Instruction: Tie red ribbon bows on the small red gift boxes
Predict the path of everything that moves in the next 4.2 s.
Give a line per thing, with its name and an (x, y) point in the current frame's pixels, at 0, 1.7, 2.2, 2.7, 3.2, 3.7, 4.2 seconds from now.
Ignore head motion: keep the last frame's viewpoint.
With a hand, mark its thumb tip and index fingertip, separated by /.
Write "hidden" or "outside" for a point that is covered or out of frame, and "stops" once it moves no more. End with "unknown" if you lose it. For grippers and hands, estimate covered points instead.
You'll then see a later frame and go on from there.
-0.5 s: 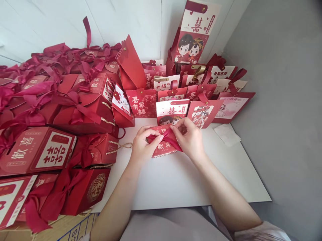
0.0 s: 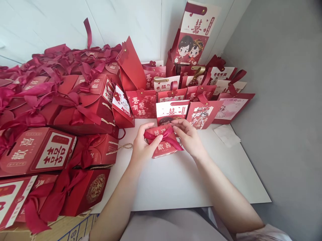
red gift box with ribbon bow and gold rope handles: (164, 141) (156, 139) (148, 136) (152, 136) (151, 136) (149, 140) (164, 147)
right hand: (173, 126)/(172, 124) (164, 142)/(166, 123) (170, 127)/(163, 128) (170, 130)/(164, 132) (166, 135)/(159, 130) (169, 138)/(160, 129) (183, 140)/(166, 135)

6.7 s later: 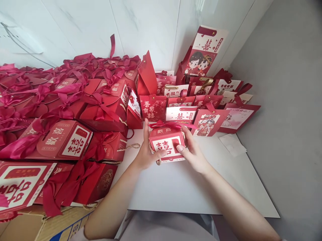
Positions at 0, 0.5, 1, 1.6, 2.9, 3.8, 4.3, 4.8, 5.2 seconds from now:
red gift box with ribbon bow and gold rope handles: (167, 143) (167, 144) (169, 141) (181, 156) (155, 132) (154, 131) (154, 131) (151, 132) (163, 143)
right hand: (176, 144)/(177, 125) (172, 160)/(175, 131) (199, 136)/(186, 130) (194, 131)/(189, 134) (182, 141)/(181, 127) (167, 156)/(162, 137) (163, 159)/(155, 142) (176, 149)/(173, 141) (172, 148)/(172, 125)

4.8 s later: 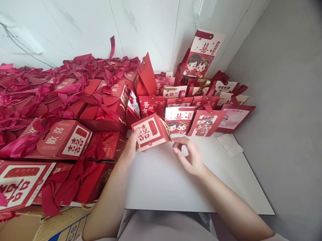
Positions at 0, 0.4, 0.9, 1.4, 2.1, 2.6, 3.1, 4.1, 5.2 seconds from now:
red gift box with ribbon bow and gold rope handles: (150, 132) (162, 142) (172, 141) (165, 142) (166, 144) (172, 140) (167, 142) stops
left hand: (140, 128)/(148, 130) (155, 140)/(150, 124) (154, 137)/(154, 125) (146, 143)/(151, 129) (141, 129)/(139, 138) (132, 126)/(131, 134) (147, 133)/(145, 125) (164, 144)/(161, 126) (164, 144)/(161, 125)
right hand: (175, 148)/(172, 140) (171, 148)/(171, 125) (180, 140)/(176, 126) (182, 143)/(176, 139) (190, 132)/(193, 140) (202, 131)/(206, 139) (207, 139)/(211, 130) (221, 162)/(285, 128) unknown

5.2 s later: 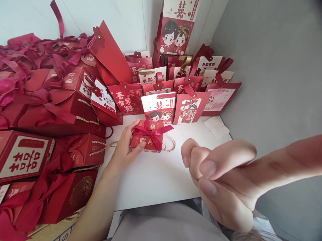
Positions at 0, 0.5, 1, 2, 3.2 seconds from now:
red gift box with ribbon bow and gold rope handles: (147, 137) (147, 137) (147, 136) (148, 137) (138, 139)
left hand: (144, 142)/(138, 121) (144, 142)/(138, 120) (144, 141)/(138, 121) (145, 141)/(139, 121) (121, 127)/(124, 129)

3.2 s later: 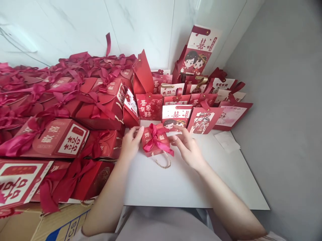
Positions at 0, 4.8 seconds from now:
right hand: (174, 137)/(172, 128) (168, 145)/(169, 142)

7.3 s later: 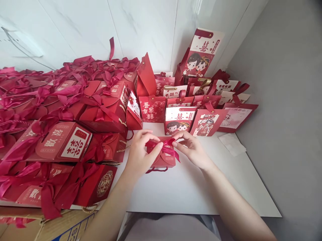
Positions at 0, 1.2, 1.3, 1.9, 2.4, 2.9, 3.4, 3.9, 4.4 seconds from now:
left hand: (158, 144)/(157, 141) (163, 146)/(162, 148) (163, 145)/(162, 147) (152, 139)/(147, 142) (154, 152)/(141, 164) (151, 155)/(143, 167) (145, 152)/(145, 150) (162, 147)/(162, 147) (161, 148)/(161, 149)
right hand: (173, 141)/(173, 141) (171, 146)/(165, 138) (174, 143)/(169, 133) (173, 145)/(175, 148) (161, 147)/(161, 148) (161, 148)/(161, 149) (173, 140)/(168, 139) (172, 143)/(171, 142) (177, 144)/(173, 146)

